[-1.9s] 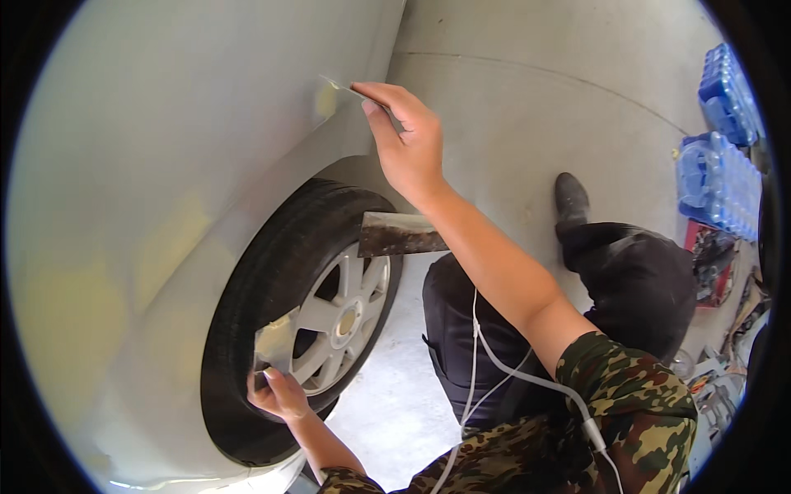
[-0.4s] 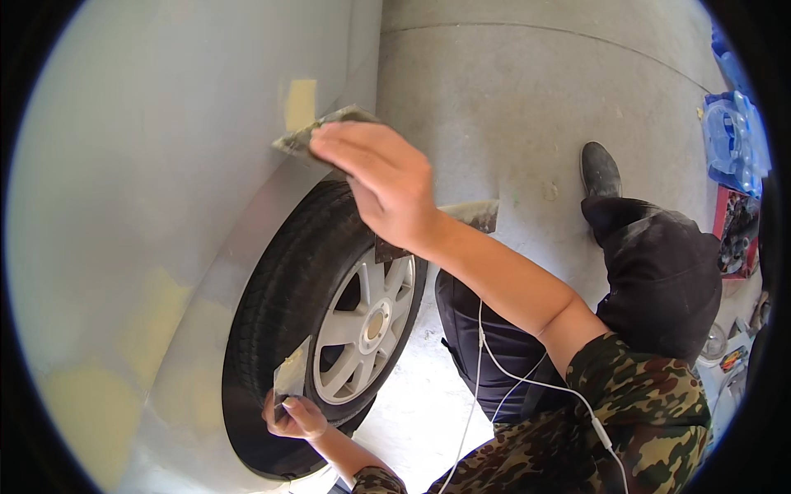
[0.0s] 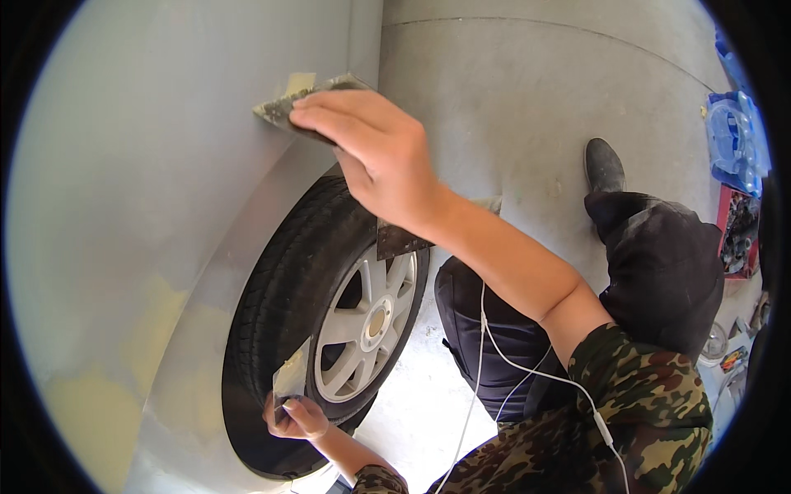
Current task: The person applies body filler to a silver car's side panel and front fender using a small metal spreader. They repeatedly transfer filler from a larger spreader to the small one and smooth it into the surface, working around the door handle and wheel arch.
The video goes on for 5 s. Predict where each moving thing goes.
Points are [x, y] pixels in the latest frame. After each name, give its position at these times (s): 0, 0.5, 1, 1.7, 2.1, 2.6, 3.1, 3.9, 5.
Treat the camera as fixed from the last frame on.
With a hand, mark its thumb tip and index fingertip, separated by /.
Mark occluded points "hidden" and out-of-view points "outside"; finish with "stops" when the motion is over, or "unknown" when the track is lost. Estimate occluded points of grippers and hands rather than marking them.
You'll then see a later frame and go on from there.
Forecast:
small metal spreader: [307, 107] [327, 98] [315, 126] [309, 86] [319, 141] [321, 129] [309, 94] [315, 85] [315, 70]
right hand: [331, 135]/[307, 119] [356, 120]/[331, 97] [331, 154]/[310, 137] [341, 109]/[307, 89] [339, 167]/[304, 152] [331, 154]/[305, 140] [335, 112]/[312, 101] [347, 107]/[313, 85] [352, 87]/[329, 70]

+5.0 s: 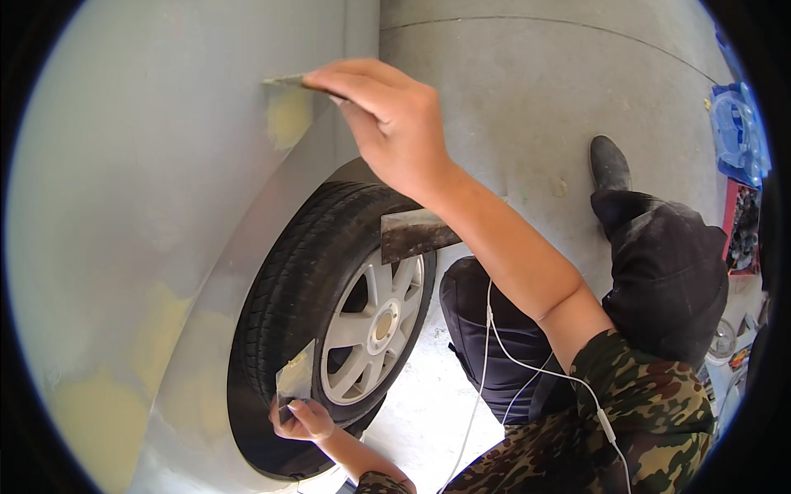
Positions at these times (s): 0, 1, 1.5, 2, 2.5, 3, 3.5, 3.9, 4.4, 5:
small metal spreader: [303, 84] [329, 89] [330, 126] [380, 150] [380, 251] [536, 234] [598, 212] [556, 172] [524, 156] [477, 222]
larger metal spreader loaded with yellow filler: [294, 379] [297, 375] [295, 373] [344, 342] [394, 236] [421, 223] [433, 207] [429, 216] [422, 256] [406, 373]
left hand: [296, 402]/[280, 393] [296, 397]/[286, 385] [295, 397]/[283, 384] [332, 367]/[327, 347] [381, 257]/[380, 234] [403, 237]/[411, 219] [413, 223]/[424, 203] [418, 231]/[423, 216] [422, 275]/[415, 257] [407, 390]/[394, 370]
right hand: [342, 99]/[316, 84] [367, 109]/[347, 91] [363, 136]/[338, 123] [389, 151]/[377, 129] [395, 271]/[374, 236] [536, 238]/[524, 217] [609, 209]/[604, 176] [564, 162]/[551, 137] [526, 138]/[510, 126] [462, 206]/[457, 207]

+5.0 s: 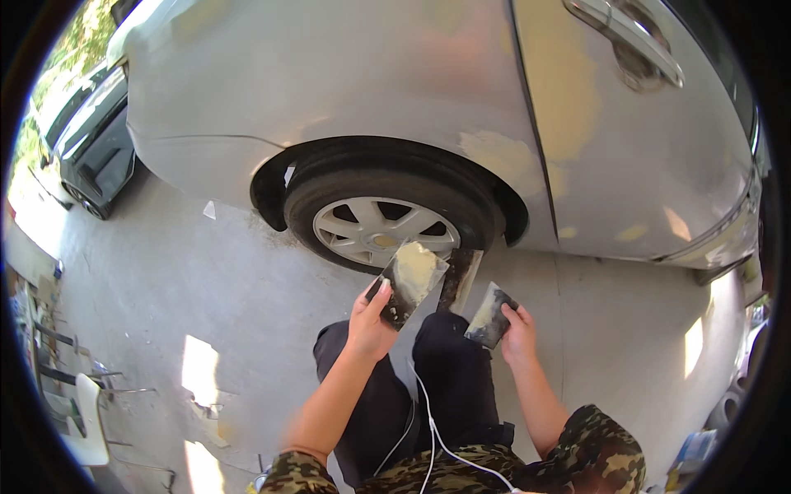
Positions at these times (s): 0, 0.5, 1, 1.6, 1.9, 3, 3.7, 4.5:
small metal spreader: [491, 316] [432, 300] [424, 307] [441, 312] [438, 312] [420, 312] [425, 303] [74, 240]
larger metal spreader loaded with yellow filler: [407, 283] [319, 299] [333, 302] [617, 309] [651, 315] [308, 218] [30, 161] [91, 198]
left hand: [384, 285]/[397, 270] [304, 312]/[308, 277] [309, 311]/[322, 283] [591, 370]/[603, 253] [568, 392]/[593, 304] [281, 222]/[317, 202] unknown
right hand: [503, 307]/[499, 304] [436, 288]/[428, 279] [429, 297]/[422, 290] [453, 300]/[446, 294] [444, 299]/[438, 293] [425, 289]/[420, 282] [462, 216]/[428, 188] [72, 233]/[79, 233]

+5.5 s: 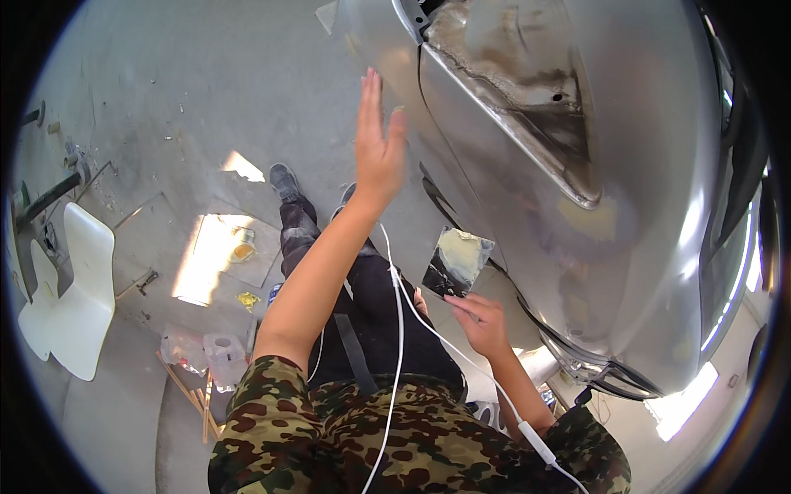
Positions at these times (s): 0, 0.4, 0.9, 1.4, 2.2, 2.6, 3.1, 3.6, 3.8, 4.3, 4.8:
larger metal spreader loaded with yellow filler: [456, 262] [467, 287] [470, 296] [460, 296] [460, 290] [462, 288] [449, 283] [365, 188] [259, 114] [261, 11] outside
left hand: [405, 111]/[376, 77] [476, 102]/[418, 58] [506, 151]/[454, 96] [482, 113]/[423, 61] [495, 126]/[433, 72] [489, 129]/[431, 77] [499, 177]/[469, 118] [257, 132]/[282, 125] [175, 95]/[212, 98] [226, 6]/[251, 24] outside
right hand: [455, 310]/[447, 297] [460, 328]/[455, 317] [464, 335]/[461, 324] [455, 335]/[451, 325] [456, 330]/[452, 320] [458, 328]/[454, 317] [449, 322]/[444, 311] [360, 248]/[354, 230] [252, 193]/[246, 169] [224, 93]/[223, 65] [336, 44]/[358, 31]

